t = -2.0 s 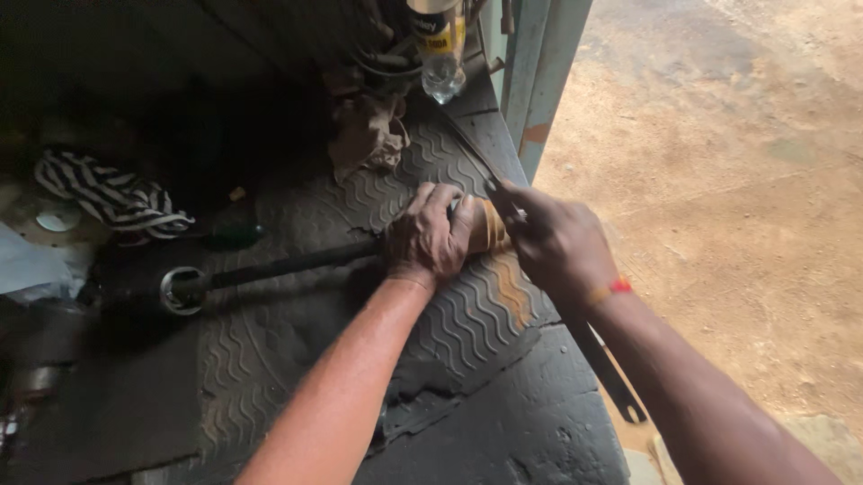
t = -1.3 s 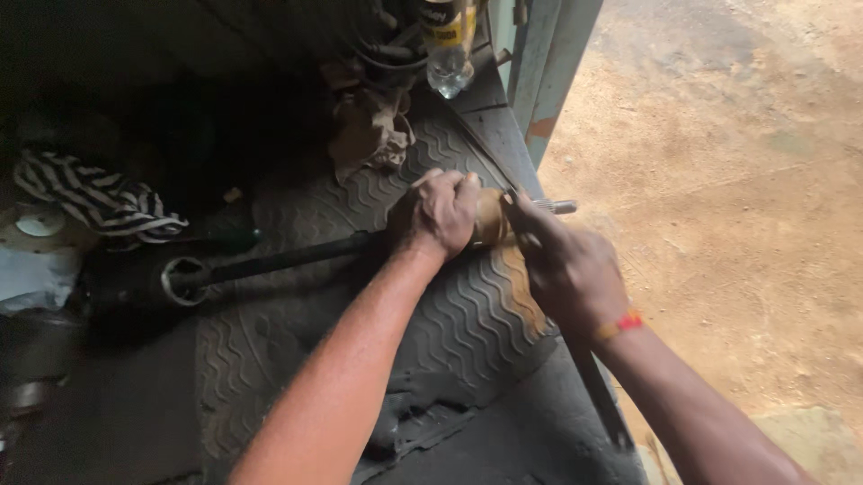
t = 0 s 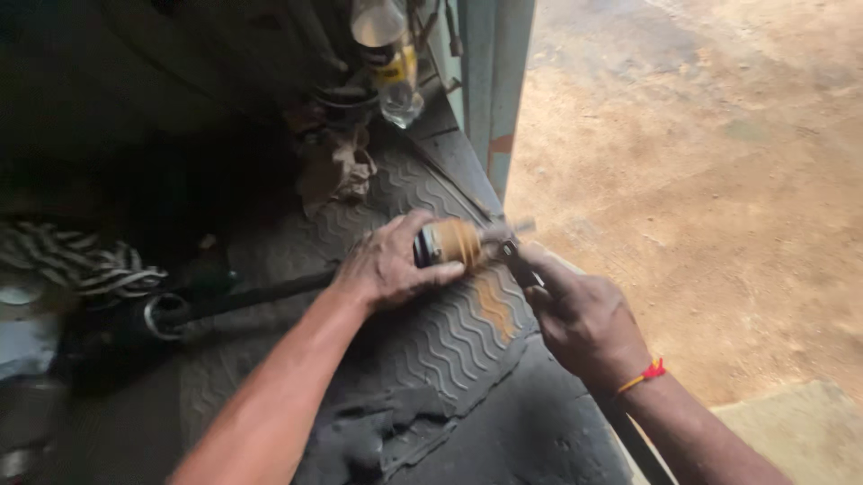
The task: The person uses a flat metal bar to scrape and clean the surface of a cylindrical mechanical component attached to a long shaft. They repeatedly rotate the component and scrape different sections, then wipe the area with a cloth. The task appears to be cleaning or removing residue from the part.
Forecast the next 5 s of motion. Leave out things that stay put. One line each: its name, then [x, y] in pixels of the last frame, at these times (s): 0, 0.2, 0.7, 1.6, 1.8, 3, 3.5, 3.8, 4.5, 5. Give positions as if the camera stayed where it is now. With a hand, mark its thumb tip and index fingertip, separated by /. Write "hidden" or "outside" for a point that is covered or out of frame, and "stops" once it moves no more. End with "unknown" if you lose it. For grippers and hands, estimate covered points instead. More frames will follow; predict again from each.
drive shaft with rusty joint: [317, 282] [317, 284] [314, 276] [319, 265] [318, 263] [312, 275] [320, 267] [320, 261] [322, 254] [322, 252]
flat metal bar: [591, 377] [574, 353] [552, 346] [513, 360] [506, 309] [585, 382] [527, 313] [519, 330] [511, 317] [521, 340]
left hand: [459, 275]/[432, 214] [465, 278]/[436, 218] [462, 266]/[440, 217] [450, 225]/[435, 206] [451, 221]/[434, 205] [454, 269]/[434, 208] [457, 243]/[436, 209] [447, 218]/[434, 210] [441, 202]/[434, 212] [439, 187]/[431, 209]
right hand: [532, 289]/[521, 246] [517, 269]/[509, 227] [496, 261]/[482, 225] [485, 275]/[479, 233] [473, 228]/[464, 195] [542, 284]/[538, 246] [482, 229]/[470, 190] [482, 247]/[473, 205] [488, 246]/[477, 198] [494, 260]/[482, 212]

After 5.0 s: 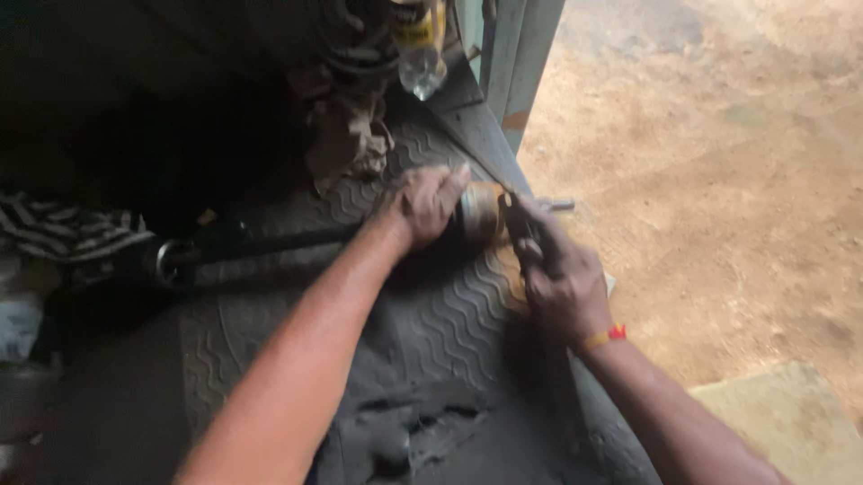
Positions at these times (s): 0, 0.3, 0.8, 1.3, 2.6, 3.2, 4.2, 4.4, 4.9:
drive shaft with rusty joint: [333, 234] [332, 242] [333, 258] [334, 244] [332, 250] [335, 245] [327, 250] [329, 250] [335, 246]
flat metal bar: [554, 330] [548, 312] [549, 318] [541, 308] [583, 308] [549, 350] [596, 303] [593, 329] [569, 353]
left hand: [462, 166]/[448, 190] [487, 224]/[460, 184] [468, 205]/[445, 195] [458, 176]/[444, 189] [480, 229]/[452, 183] [471, 206]/[459, 194] [489, 246]/[469, 203] [489, 246]/[469, 202] [475, 216]/[460, 193]
right hand: [524, 246]/[515, 195] [520, 225]/[512, 171] [512, 233]/[499, 185] [512, 220]/[503, 170] [541, 205]/[537, 165] [517, 261]/[513, 211] [508, 199]/[501, 183] [515, 224]/[509, 200] [526, 257]/[518, 214]

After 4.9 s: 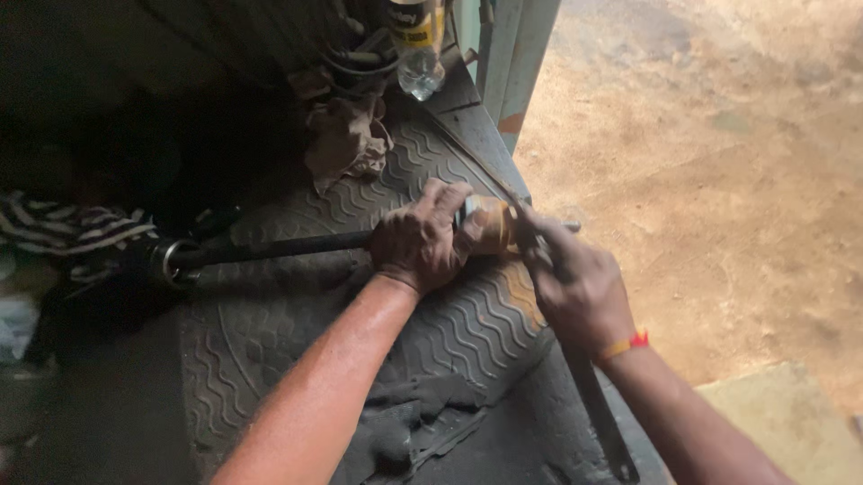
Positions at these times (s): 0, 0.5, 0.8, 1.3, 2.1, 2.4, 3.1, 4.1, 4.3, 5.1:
flat metal bar: [572, 346] [580, 378] [549, 309] [557, 355] [569, 301] [569, 317] [570, 358] [572, 402] [472, 430] [470, 415]
dark cloth rag: [405, 424] [405, 424] [405, 424] [405, 424] [405, 424] [405, 424] [405, 424] [405, 424] [405, 424] [408, 400]
left hand: [478, 214]/[463, 191] [482, 202]/[467, 192] [478, 196]/[466, 185] [475, 187]/[466, 186] [478, 213]/[470, 192] [475, 211]/[464, 191] [477, 202]/[465, 188] [469, 200]/[459, 187] [471, 197]/[461, 190] [485, 262]/[463, 186]
right hand: [529, 254]/[522, 212] [535, 277]/[527, 241] [518, 221]/[511, 177] [526, 269]/[520, 219] [505, 197]/[501, 175] [509, 222]/[502, 190] [517, 245]/[510, 207] [502, 342]/[473, 300] [399, 424]/[366, 402] [452, 403]/[446, 380]

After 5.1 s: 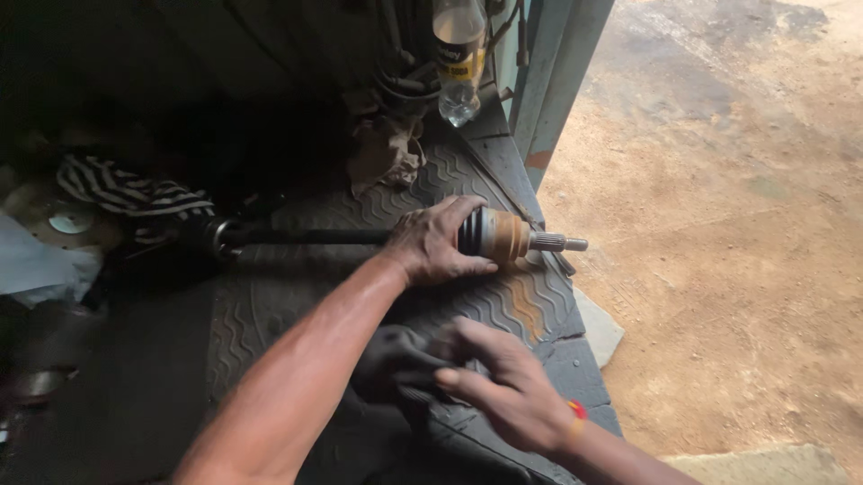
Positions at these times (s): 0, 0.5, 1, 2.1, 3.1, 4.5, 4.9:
drive shaft with rusty joint: [369, 237] [362, 252] [362, 249] [356, 260] [366, 264] [371, 274] [367, 283]
dark cloth rag: [405, 366] [605, 243] [486, 220] [487, 244] [496, 260] [514, 237] [630, 243]
left hand: [492, 270]/[481, 201] [488, 286]/[478, 212] [493, 284]/[476, 212] [484, 303]/[467, 233] [488, 296]/[475, 228] [493, 312]/[480, 234] [491, 305]/[473, 233]
right hand: [442, 378]/[441, 361] [609, 250]/[616, 226] [494, 221]/[503, 203] [487, 244]/[488, 231] [506, 302]/[502, 290] [499, 225]/[495, 219] [630, 244]/[630, 232]

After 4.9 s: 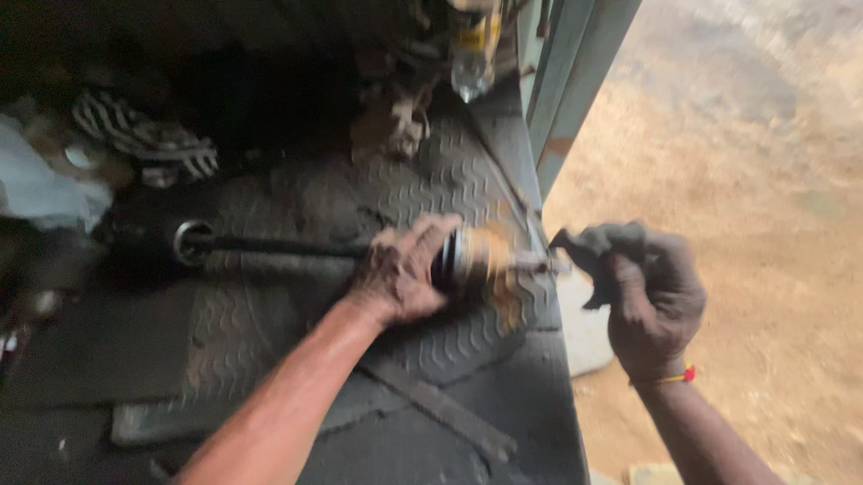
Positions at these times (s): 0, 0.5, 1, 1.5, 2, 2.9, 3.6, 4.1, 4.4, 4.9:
flat metal bar: [423, 395] [423, 395] [423, 395] [423, 395] [423, 395] [423, 395] [423, 395] [405, 378] [423, 383] [556, 437]
dark cloth rag: [604, 253] [474, 234] [513, 200] [496, 227] [503, 268] [478, 267] [400, 143] [359, 204] stops
left hand: [468, 293]/[460, 218] [470, 288]/[444, 216] [465, 304]/[443, 225] [469, 305]/[457, 228] [472, 302]/[459, 226] [479, 302]/[453, 233] [477, 310]/[457, 236] [477, 299]/[457, 222] [474, 304]/[467, 226] [474, 306]/[466, 229]
right hand: [615, 254]/[616, 242] [473, 245]/[475, 225] [513, 205]/[502, 198] [495, 233]/[490, 228] [506, 295]/[506, 279] [478, 276]/[481, 256] [386, 162]/[400, 141] [424, 400]/[450, 373] [427, 400]/[442, 383] [582, 483]/[589, 466]

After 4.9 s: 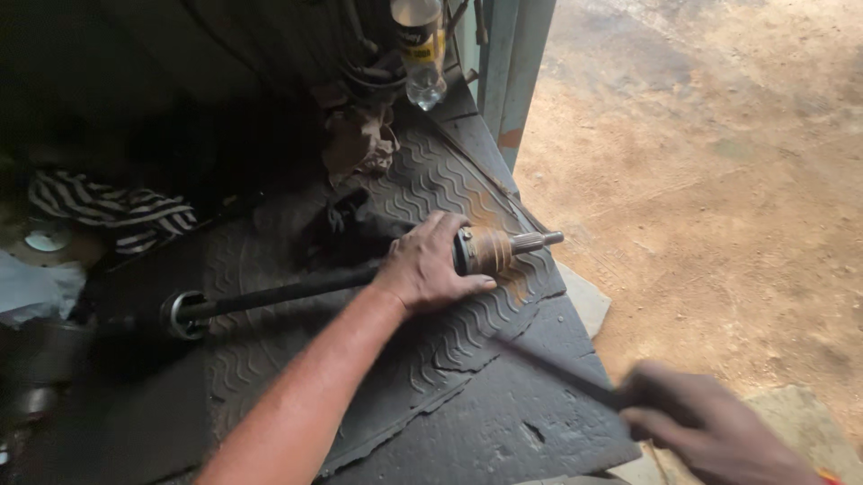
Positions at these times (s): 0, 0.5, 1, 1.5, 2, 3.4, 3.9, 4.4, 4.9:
drive shaft with rusty joint: [345, 279] [352, 281] [356, 283] [357, 281] [355, 271] [358, 245] [357, 245] [369, 259] [361, 267]
flat metal bar: [593, 389] [542, 299] [533, 290] [540, 318] [546, 326] [511, 245] [569, 190] [561, 294] [525, 246]
left hand: [491, 288]/[464, 220] [492, 286]/[466, 223] [496, 286]/[468, 225] [494, 287]/[470, 226] [492, 281]/[469, 222] [466, 179]/[463, 192] [475, 190]/[467, 187] [496, 268]/[482, 202] [502, 270]/[477, 204]
right hand: [631, 421]/[632, 405] [544, 307]/[537, 251] [522, 287]/[512, 237] [537, 324]/[518, 264] [546, 335]/[536, 276] [507, 248]/[511, 200] [570, 188]/[573, 144] [560, 299]/[558, 239] [515, 240]/[509, 193]

